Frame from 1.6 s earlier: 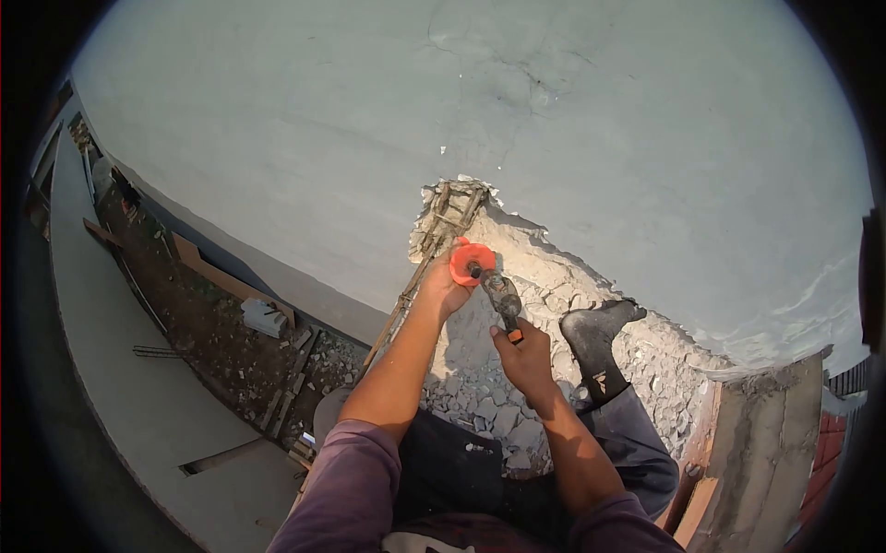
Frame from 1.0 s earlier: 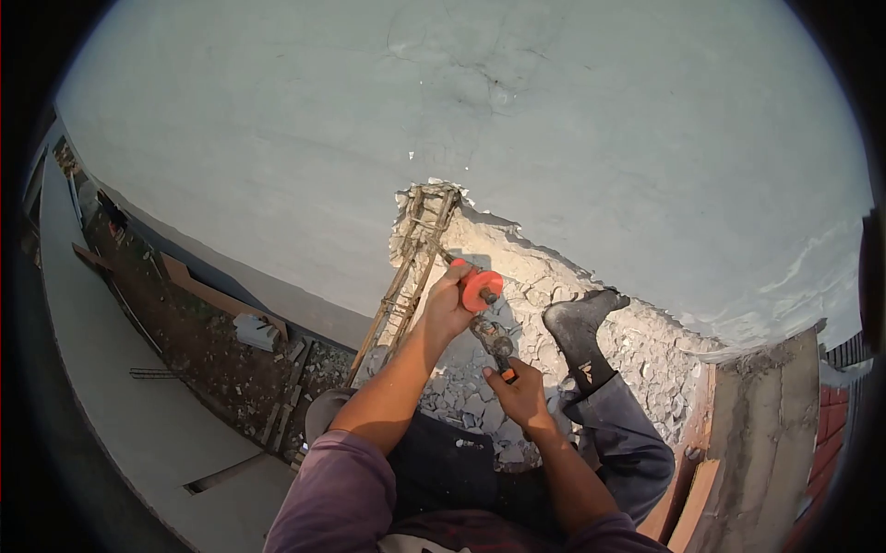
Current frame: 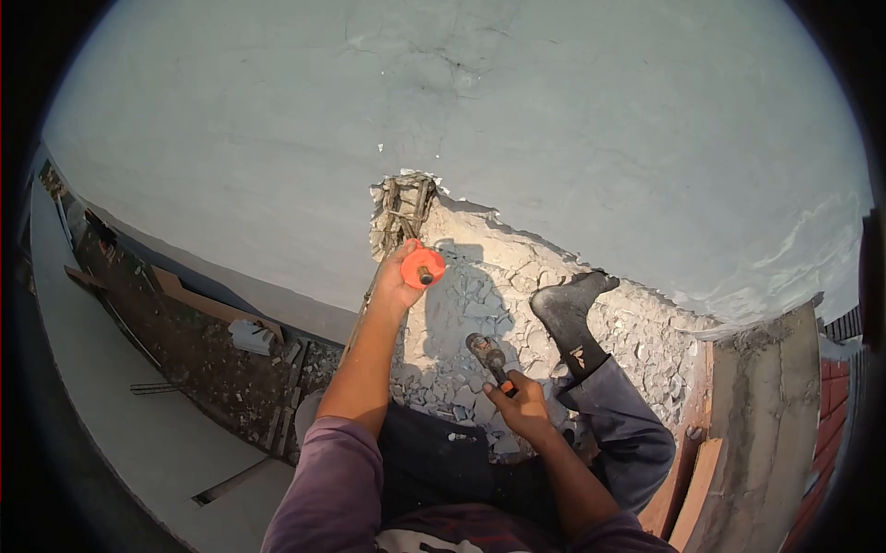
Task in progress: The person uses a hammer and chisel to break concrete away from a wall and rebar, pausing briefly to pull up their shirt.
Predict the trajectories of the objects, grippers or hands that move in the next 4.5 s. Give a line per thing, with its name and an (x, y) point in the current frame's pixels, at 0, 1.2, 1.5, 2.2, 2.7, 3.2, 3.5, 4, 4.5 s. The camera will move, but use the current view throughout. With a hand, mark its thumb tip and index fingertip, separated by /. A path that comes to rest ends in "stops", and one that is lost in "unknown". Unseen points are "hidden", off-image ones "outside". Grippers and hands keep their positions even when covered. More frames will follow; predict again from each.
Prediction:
chisel with orange hand guard: (421, 264) (444, 275) (449, 268) (437, 217) (444, 213) (444, 219) (446, 221) (450, 216) (453, 171)
ball-peen hammer with black and orange handle: (503, 379) (507, 387) (513, 384) (593, 353) (636, 395) (591, 392) (499, 358) (506, 351) (545, 344)
left hand: (411, 240)/(416, 242) (436, 257)/(442, 260) (436, 247)/(450, 249) (414, 197)/(424, 197) (416, 196)/(440, 186) (417, 196)/(430, 195) (414, 200)/(434, 199) (424, 194)/(440, 191) (423, 167)/(441, 162)
right hand: (488, 388)/(506, 395) (490, 395)/(507, 401) (495, 393)/(500, 391) (536, 361)/(541, 356) (596, 332)/(569, 350) (540, 306)/(532, 320) (486, 333)/(506, 341) (493, 315)/(506, 320) (531, 348)/(546, 347)

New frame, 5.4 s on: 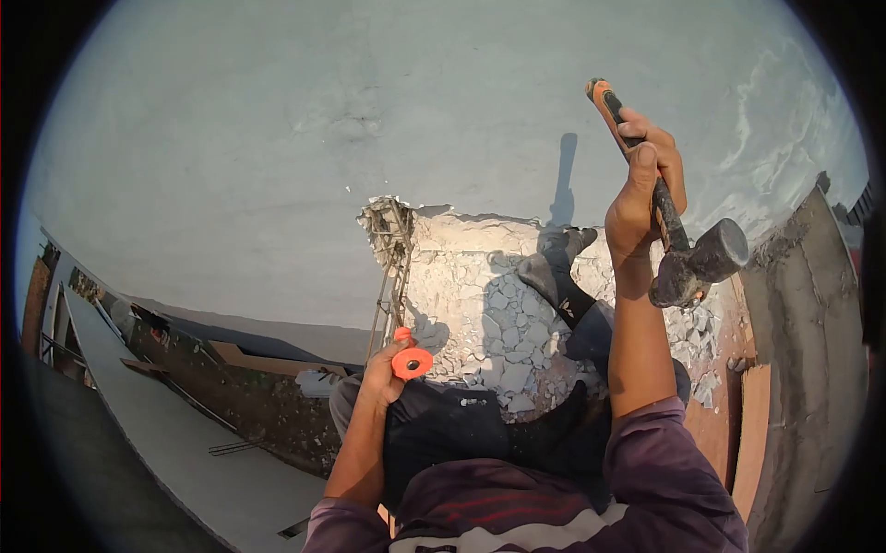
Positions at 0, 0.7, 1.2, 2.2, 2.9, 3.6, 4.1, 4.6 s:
chisel with orange hand guard: (408, 354) (410, 335) (367, 252) (337, 223) (353, 215) (359, 218) stops
ball-peen hammer with black and orange handle: (660, 200) (519, 322) (516, 327) (497, 295) (302, 155) (346, 208) (360, 206) (379, 216)
left hand: (401, 340)/(408, 339) (408, 325)/(413, 319) (358, 231)/(368, 235) (347, 223)/(338, 214) (357, 218)/(352, 213) (360, 218)/(359, 211) (359, 220)/(354, 212) (364, 222)/(361, 218)
right hand: (647, 145)/(629, 148) (520, 336)/(525, 339) (507, 339)/(514, 346) (472, 306)/(481, 318) (275, 206)/(288, 180) (335, 213)/(352, 202) (359, 220)/(373, 211) (380, 229)/(396, 216)

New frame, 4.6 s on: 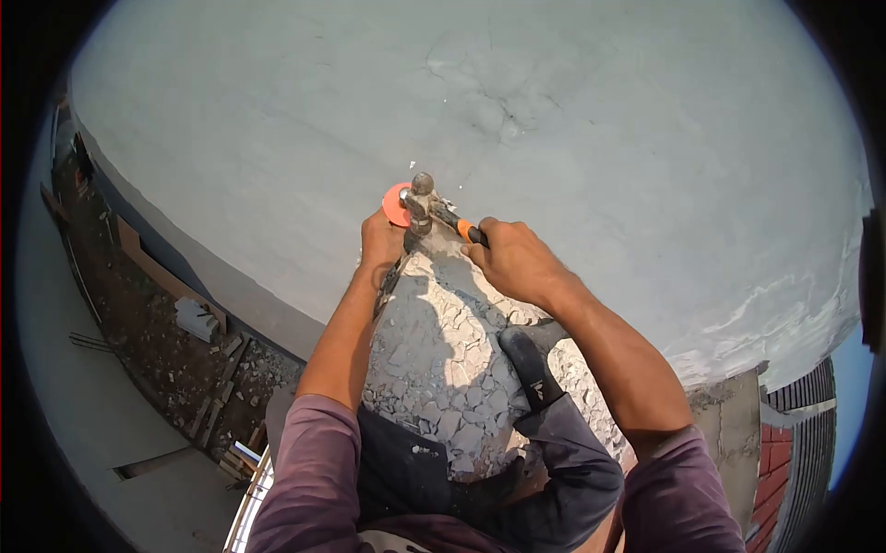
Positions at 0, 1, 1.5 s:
chisel with orange hand guard: (400, 206) (357, 252) (317, 253)
ball-peen hammer with black and orange handle: (461, 227) (481, 430) (481, 430)
left hand: (409, 213)/(406, 205) (373, 242)/(366, 232) (335, 240)/(331, 240)
right hand: (472, 248)/(491, 244) (481, 345)/(487, 329) (433, 229)/(433, 225)

